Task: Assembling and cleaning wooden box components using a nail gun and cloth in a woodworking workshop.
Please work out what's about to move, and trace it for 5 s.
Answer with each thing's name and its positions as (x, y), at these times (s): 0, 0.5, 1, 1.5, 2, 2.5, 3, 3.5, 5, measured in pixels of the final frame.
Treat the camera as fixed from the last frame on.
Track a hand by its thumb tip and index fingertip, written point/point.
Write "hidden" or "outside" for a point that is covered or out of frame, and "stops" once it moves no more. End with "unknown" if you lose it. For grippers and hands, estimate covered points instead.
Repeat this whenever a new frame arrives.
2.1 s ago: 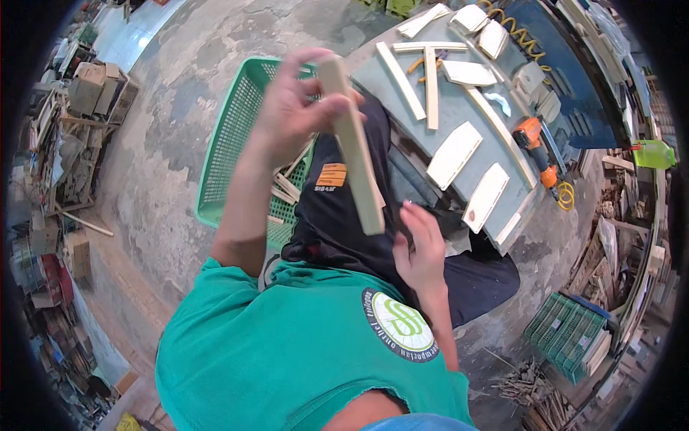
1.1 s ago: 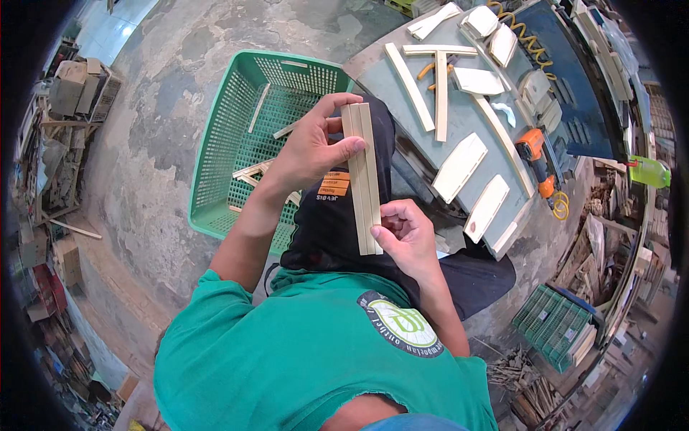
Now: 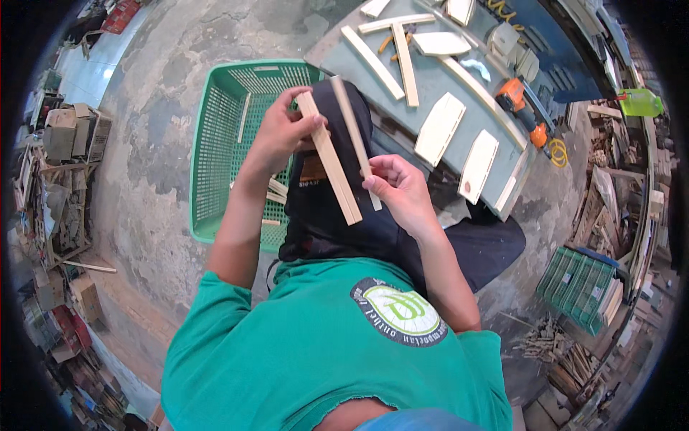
wide pale wooden slat: (329, 158) (330, 176) (326, 172) (325, 173) (320, 146) (331, 140) (341, 132) (342, 131) (352, 163)
thin pale wooden strip: (356, 142) (375, 52) (372, 36) (393, 0) stops
thin pale wooden strip: (374, 62) (368, 55) (366, 38) outside stops
left hand: (323, 117)/(314, 93) (321, 142)/(312, 117) (323, 142)/(316, 118) (324, 147)/(316, 122) (326, 126)/(309, 105) (286, 154)/(283, 154) (287, 164)/(286, 161) (277, 177)/(275, 178) (310, 144)/(314, 143)
right hand: (368, 178)/(369, 165) (388, 82)/(394, 75) (368, 60)/(380, 56) (384, 11)/(402, 9) (355, 130)/(357, 109) (345, 165)/(350, 150) (343, 165)/(365, 153) (345, 161)/(369, 145) (366, 158)/(372, 140)

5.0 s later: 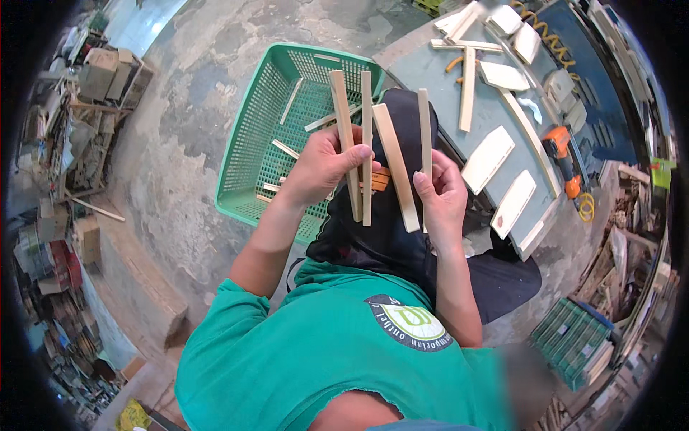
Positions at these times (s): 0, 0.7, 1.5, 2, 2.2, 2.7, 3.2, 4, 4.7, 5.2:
pale wooden strip: (425, 151) (466, 204) (500, 187) (502, 191) (499, 188) (419, 178) (446, 91) (444, 97) stops
pale wooden strip: (347, 143) (471, 201) (503, 200) (502, 201) (498, 199) (406, 198) (391, 179) (446, 190) (454, 205) (440, 199)
pale wooden strip: (366, 148) (460, 197) (472, 158) (480, 163) (471, 158) (387, 154) (372, 148) (455, 190) (463, 204) (449, 197)
left hand: (370, 144)/(371, 144) (480, 215)/(472, 203) (499, 157)/(483, 146) (505, 169)/(489, 156) (496, 155)/(481, 143) (406, 135)/(407, 145) (379, 126)/(390, 129) (462, 154)/(456, 120) (466, 145)/(457, 110) (452, 142)/(439, 110)
right hand: (417, 171)/(425, 154) (459, 236)/(472, 212) (517, 248)/(514, 244) (514, 249)/(513, 245) (512, 249)/(514, 241) (420, 252)/(426, 241) (453, 128)/(462, 127) (443, 224)/(451, 214) (448, 281)/(466, 243) (441, 271)/(453, 237)

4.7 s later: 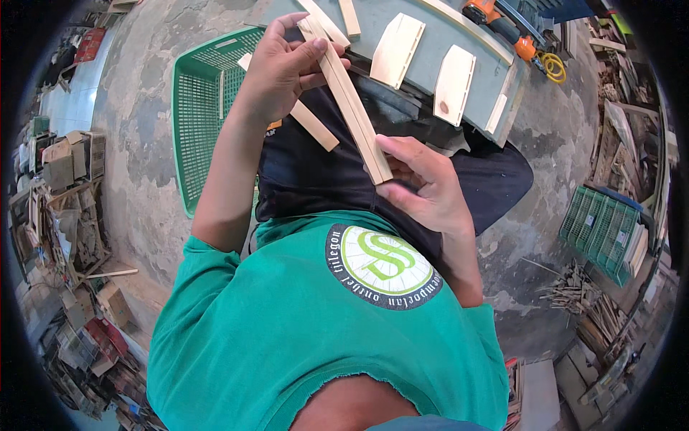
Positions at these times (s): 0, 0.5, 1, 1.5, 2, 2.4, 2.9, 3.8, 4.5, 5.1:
pale wooden strip: (342, 105) (329, 106) (307, 98) (274, 80) (310, 56) (365, 64) (409, 58) (420, 90) (415, 83) (487, 106)
pale wooden strip: (352, 99) (337, 100) (316, 92) (341, 74) (431, 58) (526, 100) (555, 109) (536, 127) (532, 126) (527, 116)
left hand: (323, 40)/(311, 18) (308, 47)/(294, 29) (291, 38)/(266, 29) (233, 35)/(235, 26) (250, 24)/(247, 9) (253, 39)/(261, 20) (294, 21)/(301, 10) (353, 38)/(346, 50) (359, 22)/(355, 35) (449, 121)/(463, 110)
right hand: (379, 191)/(377, 138) (373, 183)/(365, 140) (350, 144)/(349, 123) (351, 137)/(351, 112) (376, 114)/(372, 107) (450, 109)/(445, 93) (492, 109)/(484, 95) (488, 136)/(479, 132) (484, 142)/(472, 140) (480, 142)/(462, 132)

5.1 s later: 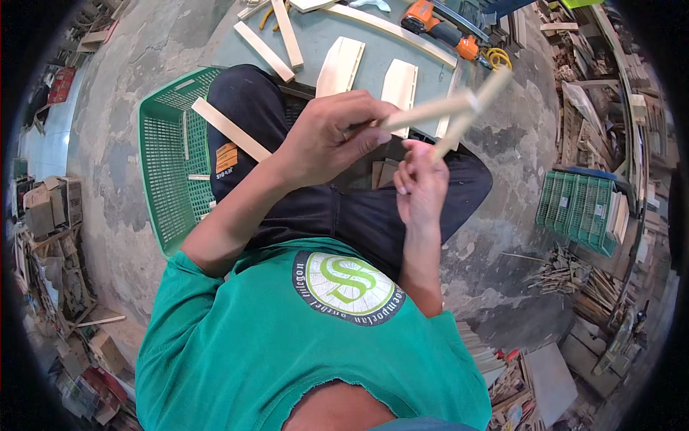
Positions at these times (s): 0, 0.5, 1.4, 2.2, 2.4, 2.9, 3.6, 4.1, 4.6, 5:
pale wooden strip: (422, 113) (406, 160) (359, 103) (355, 93) (354, 139) (377, 164) (221, 216) (425, 94) (473, 89) (468, 92)
pale wooden strip: (470, 114) (524, 155) (481, 114) (474, 106) (462, 96) (508, 153) (172, 222) (516, 116) (559, 128) (562, 128)
left hand: (385, 136)/(398, 122) (349, 169)/(369, 148) (353, 91)/(363, 100) (321, 65)/(337, 68) (370, 104)/(382, 114) (318, 151)/(322, 150) (157, 102)/(182, 103) (341, 38)/(341, 53) (410, 26)/(398, 48) (415, 30)/(394, 59)
right hand: (426, 149)/(408, 142) (464, 159)/(458, 149) (431, 142)/(424, 139) (417, 143)/(411, 148) (421, 135)/(411, 135) (447, 183)/(447, 182) (299, 330)/(286, 307) (498, 137)/(483, 128) (541, 144)/(533, 141) (540, 147)/(532, 147)

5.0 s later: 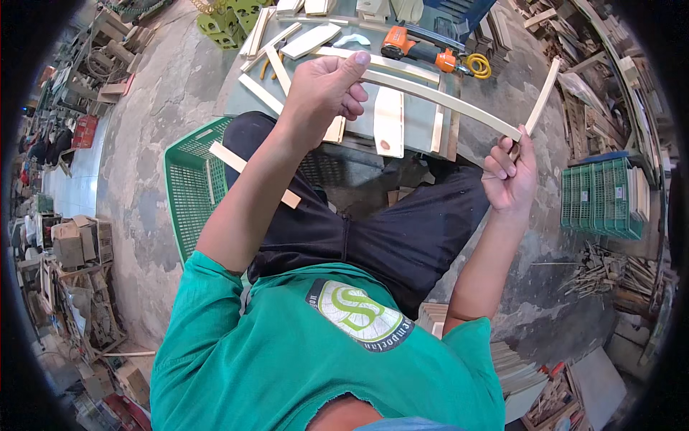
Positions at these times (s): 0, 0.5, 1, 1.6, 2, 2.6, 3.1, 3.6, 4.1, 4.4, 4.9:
pale wooden strip: (436, 97) (433, 98) (426, 99) (244, 141) (211, 245) (244, 244) (244, 244) (244, 244) hidden hidden hidden
pale wooden strip: (539, 105) (533, 103) (526, 98) (319, 91) (315, 94) (293, 79) (298, 88) (268, 111) (269, 137) (319, 147) (339, 145)
pale wooden strip: hidden hidden hidden (249, 266) (249, 266) (249, 266) (255, 267) (175, 214) (239, 141) (300, 145) (331, 145)
left hand: (366, 54)/(362, 84) (358, 54)/(359, 82) (347, 60)/(351, 78) (204, 125)/(222, 119) (195, 233)/(201, 230) (258, 263)/(259, 263) (266, 264)/(267, 266) (188, 216)/(188, 213) (257, 135)/(255, 127) (304, 111)/(289, 81) (323, 93)/(314, 76)
right hand: (525, 132)/(516, 133) (519, 132)/(511, 132) (510, 130)/(501, 131) (331, 157)/(334, 160) (331, 121)/(322, 139) (315, 111)/(311, 125) (316, 118)/(318, 133) (272, 155)/(276, 147) (289, 193)/(291, 169) (334, 205)/(334, 182) (359, 219)/(359, 175)

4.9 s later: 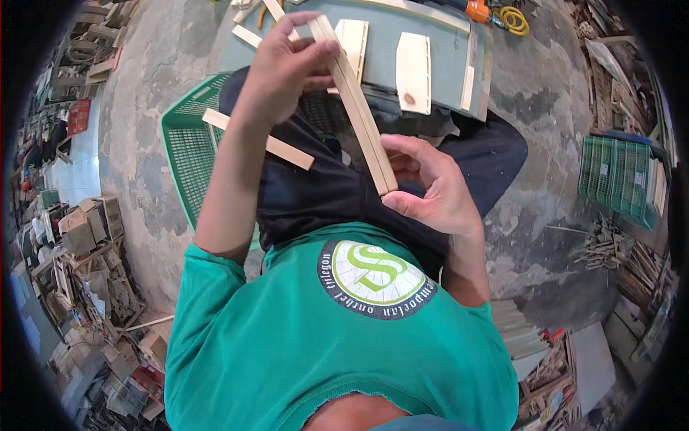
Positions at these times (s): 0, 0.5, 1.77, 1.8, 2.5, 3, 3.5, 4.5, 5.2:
wide pale wooden slat: (258, 139) (258, 139) (252, 144) (252, 143) (260, 145) (259, 143) (272, 136) (228, 117) (225, 103)
pale wooden strip: (250, 38) (250, 38) (250, 38) (250, 38) (250, 38) (255, 39) (285, 94) (293, 55) (293, 55)
pale wooden strip: (358, 103) (352, 107) (237, 52) stops
pale wooden strip: (350, 108) (339, 113) (234, 57) stops
left hand: (337, 43)/(323, 22) (323, 51)/(312, 33) (237, 132)/(206, 122) (235, 130)/(206, 120) (238, 131)/(215, 119) (233, 133)/(211, 120) (244, 118)/(231, 86) (188, 123)/(208, 93) (219, 100)/(235, 77)
right hand: (384, 192)/(384, 140) (391, 193)/(378, 156) (276, 41)/(287, 31) (286, 38)/(298, 28) (301, 19)/(299, 19) (287, 64)/(292, 49) (321, 122)/(309, 114) outside outside

